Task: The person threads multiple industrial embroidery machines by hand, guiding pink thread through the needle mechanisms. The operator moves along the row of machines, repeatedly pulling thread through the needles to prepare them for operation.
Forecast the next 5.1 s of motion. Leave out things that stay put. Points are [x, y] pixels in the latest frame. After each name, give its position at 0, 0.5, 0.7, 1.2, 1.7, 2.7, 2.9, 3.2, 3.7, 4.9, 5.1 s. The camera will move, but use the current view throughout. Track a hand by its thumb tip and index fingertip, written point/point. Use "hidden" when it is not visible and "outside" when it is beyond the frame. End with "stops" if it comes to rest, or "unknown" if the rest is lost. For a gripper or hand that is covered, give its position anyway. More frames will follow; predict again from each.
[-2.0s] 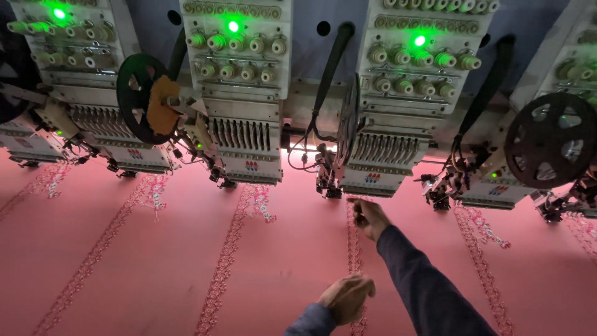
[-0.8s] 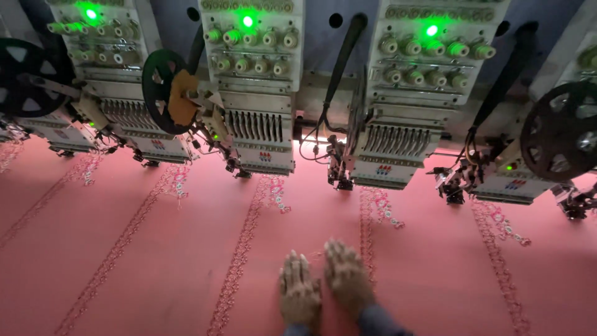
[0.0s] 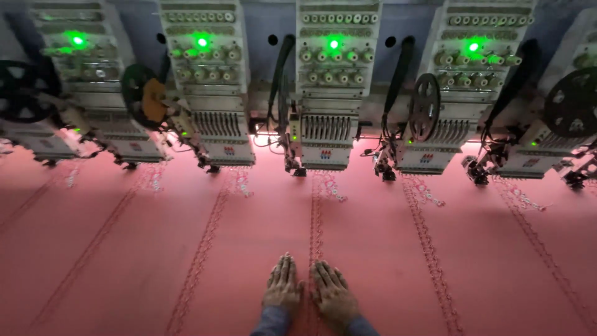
left hand: [303, 279]/[291, 259] [255, 310]/[256, 308] [282, 328]/[286, 326] outside outside outside outside [252, 293]/[250, 274] [236, 248]/[234, 234] [269, 174]/[268, 171] [268, 173]/[267, 171]
right hand: [313, 291]/[314, 267] [311, 328]/[318, 298] outside/[310, 308] outside outside outside outside [275, 305]/[269, 284] [259, 251]/[254, 236] [282, 213]/[278, 196] [284, 213]/[279, 196]

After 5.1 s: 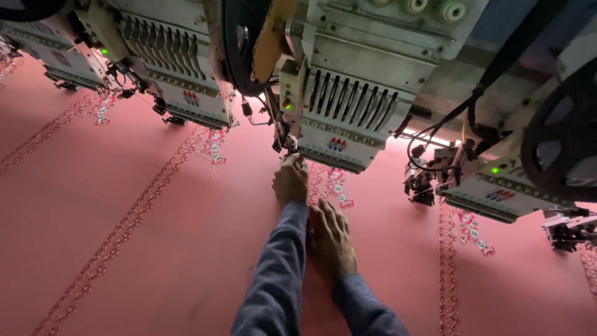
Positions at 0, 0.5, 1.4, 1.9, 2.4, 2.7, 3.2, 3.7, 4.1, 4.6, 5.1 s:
left hand: [302, 163]/[301, 158] [298, 165]/[299, 162] [306, 159]/[301, 153] [316, 289]/[320, 274] outside/[281, 332] outside outside unknown
right hand: [312, 234]/[311, 208] [318, 236]/[320, 211] [328, 235]/[327, 213] outside/[339, 301] outside outside outside unknown

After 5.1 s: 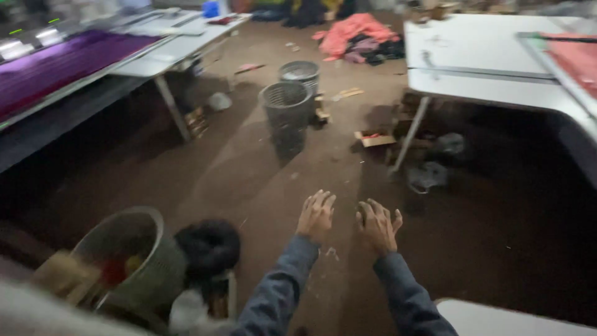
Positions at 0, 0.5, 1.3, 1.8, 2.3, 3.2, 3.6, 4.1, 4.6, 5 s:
left hand: [333, 210]/[334, 198] [425, 164]/[431, 157] outside outside outside unknown
right hand: [359, 216]/[362, 204] [441, 176]/[449, 171] outside outside outside unknown

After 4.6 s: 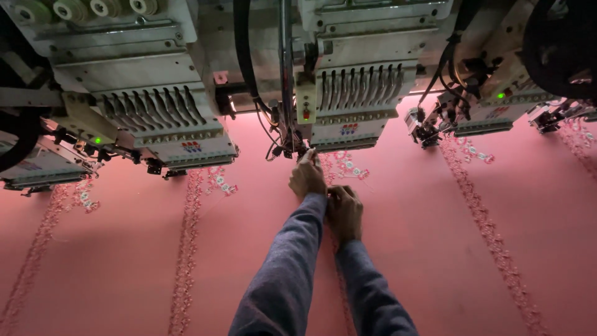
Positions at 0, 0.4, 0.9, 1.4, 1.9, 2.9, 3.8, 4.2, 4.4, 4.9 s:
pink thread: [320, 172] [320, 177] [335, 197] [330, 180] [312, 221] hidden hidden hidden hidden hidden
pink thread: hidden hidden hidden hidden hidden [268, 161] [295, 215] [277, 228] [290, 206] [275, 201]
left hand: [314, 155]/[313, 151] [317, 167]/[316, 162] [343, 230]/[347, 227] [345, 221]/[348, 219] [288, 208]/[292, 199] [268, 161]/[268, 155] [270, 178]/[274, 175] [310, 258]/[314, 267] [296, 246]/[307, 255] [259, 187]/[263, 185]
right hand: [327, 196]/[325, 192] [329, 197]/[325, 193] [338, 174]/[330, 174] [336, 146]/[335, 148] [355, 162]/[350, 167] [345, 211]/[344, 208] [310, 206]/[309, 203] [287, 175]/[280, 177] [299, 172]/[289, 173] [296, 215]/[290, 215]

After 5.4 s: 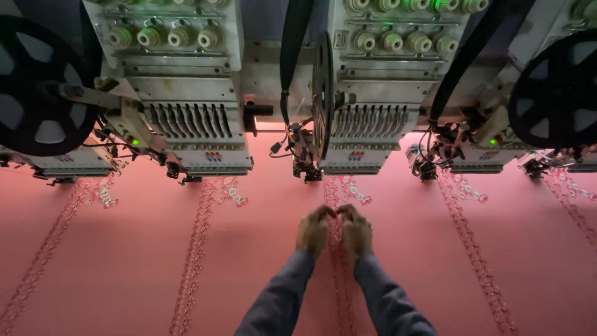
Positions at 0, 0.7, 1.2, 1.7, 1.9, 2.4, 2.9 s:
pink thread: [335, 214] [332, 206] [340, 233] [338, 227] [336, 233] [366, 223] [350, 225]
left hand: [325, 221]/[338, 215] [323, 248]/[333, 246] [329, 236]/[339, 232] [316, 244]/[326, 248] [318, 249]/[329, 251] [354, 226]/[355, 223] [346, 231]/[342, 231]
right hand: [344, 218]/[338, 210] [343, 181]/[343, 177] [350, 230]/[342, 230] [351, 210]/[360, 212] [342, 211]/[353, 214] [385, 210]/[390, 217] [354, 210]/[359, 213]

